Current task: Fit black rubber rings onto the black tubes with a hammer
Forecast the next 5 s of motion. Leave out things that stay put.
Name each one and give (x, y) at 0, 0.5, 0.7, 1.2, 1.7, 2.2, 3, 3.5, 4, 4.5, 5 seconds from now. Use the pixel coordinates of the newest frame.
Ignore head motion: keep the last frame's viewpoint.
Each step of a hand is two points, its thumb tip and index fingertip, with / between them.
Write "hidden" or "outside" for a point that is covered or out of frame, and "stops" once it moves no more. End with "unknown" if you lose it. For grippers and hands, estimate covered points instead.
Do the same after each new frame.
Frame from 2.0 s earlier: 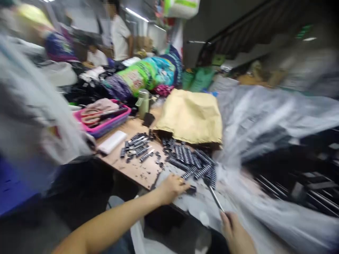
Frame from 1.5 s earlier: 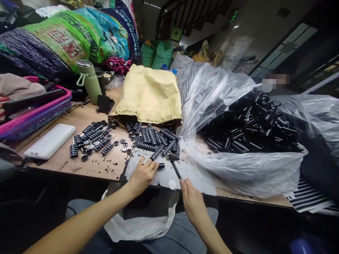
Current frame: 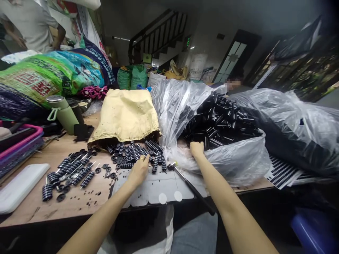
small hammer with black handle: (191, 186) (191, 186) (191, 186) (191, 186) (191, 186) (191, 186) (183, 178) (163, 179) (145, 194) (183, 182) (184, 187)
stack of black rings on a rod: hidden (128, 190) (132, 177) (132, 184) (133, 191) (136, 196) hidden hidden hidden hidden hidden
black tube: hidden hidden hidden (143, 181) (139, 192) (141, 191) (145, 183) (146, 181) hidden hidden hidden
stack of black rings on a rod: hidden hidden hidden (128, 165) (128, 165) (128, 165) (128, 165) (128, 165) (128, 165) (132, 174) (137, 184)
left hand: (145, 164)/(149, 155) (133, 174)/(135, 171) (140, 176)/(139, 169) (144, 175)/(140, 178) (136, 172)/(142, 173) (142, 175)/(144, 180) (137, 188)/(146, 181) (147, 192)/(148, 177) (146, 191)/(151, 179) (135, 167)/(135, 165) (141, 176)/(143, 176)
right hand: (192, 145)/(191, 146) (193, 146)/(190, 147) (176, 155)/(174, 155) (142, 195)/(142, 159) (133, 214)/(141, 170) (133, 216)/(143, 173) (184, 182)/(186, 183) (168, 191)/(168, 200) (153, 198)/(155, 207) (186, 167)/(187, 168) (172, 154)/(170, 155)

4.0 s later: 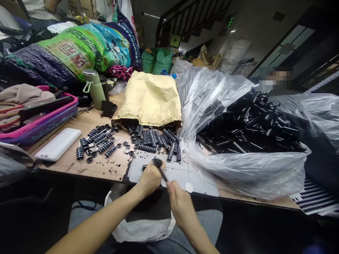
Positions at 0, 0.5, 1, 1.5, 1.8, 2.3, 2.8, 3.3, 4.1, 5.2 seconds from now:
small hammer with black handle: (165, 179) (203, 178) (210, 183) (210, 183) (210, 183) (210, 183) (210, 183) (210, 183) (210, 183) (161, 180)
stack of black rings on a rod: (147, 148) (151, 157) (155, 168) (146, 162) (146, 162) (139, 157) (155, 168) (149, 176) hidden hidden
black tube: hidden hidden hidden (161, 172) (152, 172) (154, 170) (162, 166) (161, 178) (163, 173) (147, 171)
left hand: (160, 176)/(165, 166) (152, 152)/(152, 150) (159, 161)/(160, 162) (159, 173)/(160, 174) (141, 169)/(140, 161) (139, 152)/(140, 152) (165, 171)/(160, 171) (155, 161)/(158, 160) (160, 175)/(164, 165) (164, 180)/(168, 168)
right hand: (169, 184)/(168, 192) (203, 164)/(204, 165) (191, 148)/(188, 149) (162, 179)/(167, 162) (160, 173)/(159, 165) (167, 171)/(162, 169) (153, 187)/(164, 157) (152, 196)/(165, 159) (156, 183)/(165, 162) (163, 180)/(163, 187)

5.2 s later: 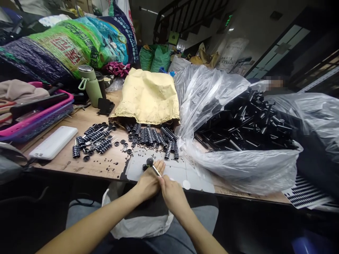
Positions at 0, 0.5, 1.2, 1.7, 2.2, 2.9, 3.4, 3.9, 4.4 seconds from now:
small hammer with black handle: (159, 176) (192, 170) (205, 177) (205, 177) (205, 177) (205, 177) (186, 176) (158, 179) (193, 169)
stack of black rings on a rod: hidden hidden (150, 153) (158, 164) hidden hidden hidden hidden hidden
black tube: hidden hidden (186, 140) (166, 159) (158, 171) (162, 166) (162, 165) hidden hidden
left hand: (162, 175)/(166, 164) (154, 131)/(149, 129) (161, 150)/(157, 148) (162, 164)/(162, 164) unknown
right hand: (161, 176)/(161, 183) (193, 167)/(195, 172) (185, 147)/(183, 148) (173, 153)/(162, 161) (150, 192)/(161, 155) (161, 180)/(169, 159) (186, 181)/(184, 188) (160, 181)/(160, 188) (193, 170)/(195, 175)

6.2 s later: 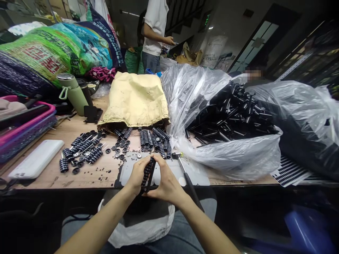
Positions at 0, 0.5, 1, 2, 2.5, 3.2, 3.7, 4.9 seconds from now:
small hammer with black handle: (186, 176) (186, 176) (186, 176) (162, 179) (162, 171) (194, 177) stops
black tube: (151, 174) (152, 173) (159, 168) (145, 171) hidden hidden hidden hidden
stack of black rings on a rod: hidden hidden hidden hidden hidden hidden (148, 159) (139, 168)
black tube: hidden hidden hidden hidden hidden hidden (171, 165) (144, 170)
left hand: (151, 157)/(155, 155) (155, 161)/(156, 161) (154, 175)/(159, 166) (166, 190)/(163, 168) (159, 174)/(162, 166) (136, 136)/(138, 129) (148, 157)/(149, 149) (134, 178)/(135, 173)
right hand: (146, 194)/(154, 157) (148, 191)/(153, 159) (159, 179)/(164, 162) (166, 186)/(162, 191) (164, 177)/(165, 184) (190, 139)/(191, 142) (180, 158)/(182, 160) (140, 180)/(145, 158)

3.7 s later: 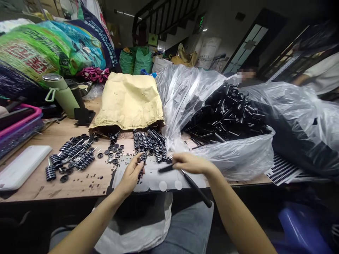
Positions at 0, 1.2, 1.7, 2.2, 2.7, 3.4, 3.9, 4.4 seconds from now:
small hammer with black handle: (191, 182) (191, 182) (191, 182) (191, 182) (191, 182) (182, 172) (165, 177) (175, 168)
stack of black rings on a rod: (141, 164) (133, 173) (135, 174) (137, 176) (138, 185) hidden hidden hidden
black tube: (166, 169) (139, 175) (143, 177) (148, 179) (143, 182) (149, 174) (136, 177) (156, 189)
left hand: (142, 162)/(143, 152) (127, 185)/(128, 178) unknown
right hand: (175, 161)/(177, 163) (133, 186)/(139, 162) (145, 167)/(146, 165) (140, 206)/(152, 160) (138, 204)/(145, 163) (183, 174)/(185, 177) (163, 185)/(161, 196) (175, 172)/(178, 179)

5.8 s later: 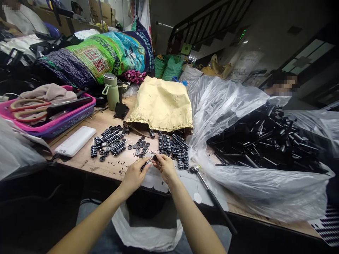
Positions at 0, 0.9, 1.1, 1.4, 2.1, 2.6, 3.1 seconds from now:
stack of black rings on a rod: (145, 165) (124, 165) (128, 165) (132, 167) (141, 164) (154, 168) (165, 169)
left hand: (149, 164)/(151, 159) (130, 162)/(131, 160) (133, 164)/(135, 157) (137, 165)/(139, 157) (145, 164)/(148, 158) (156, 169)/(159, 162) (167, 171)/(168, 161)
right hand: (157, 154)/(155, 158) (139, 156)/(137, 155) (138, 158)/(137, 154) (140, 162)/(136, 158) (159, 155)/(158, 152) (161, 166)/(158, 163) (177, 172)/(172, 162)

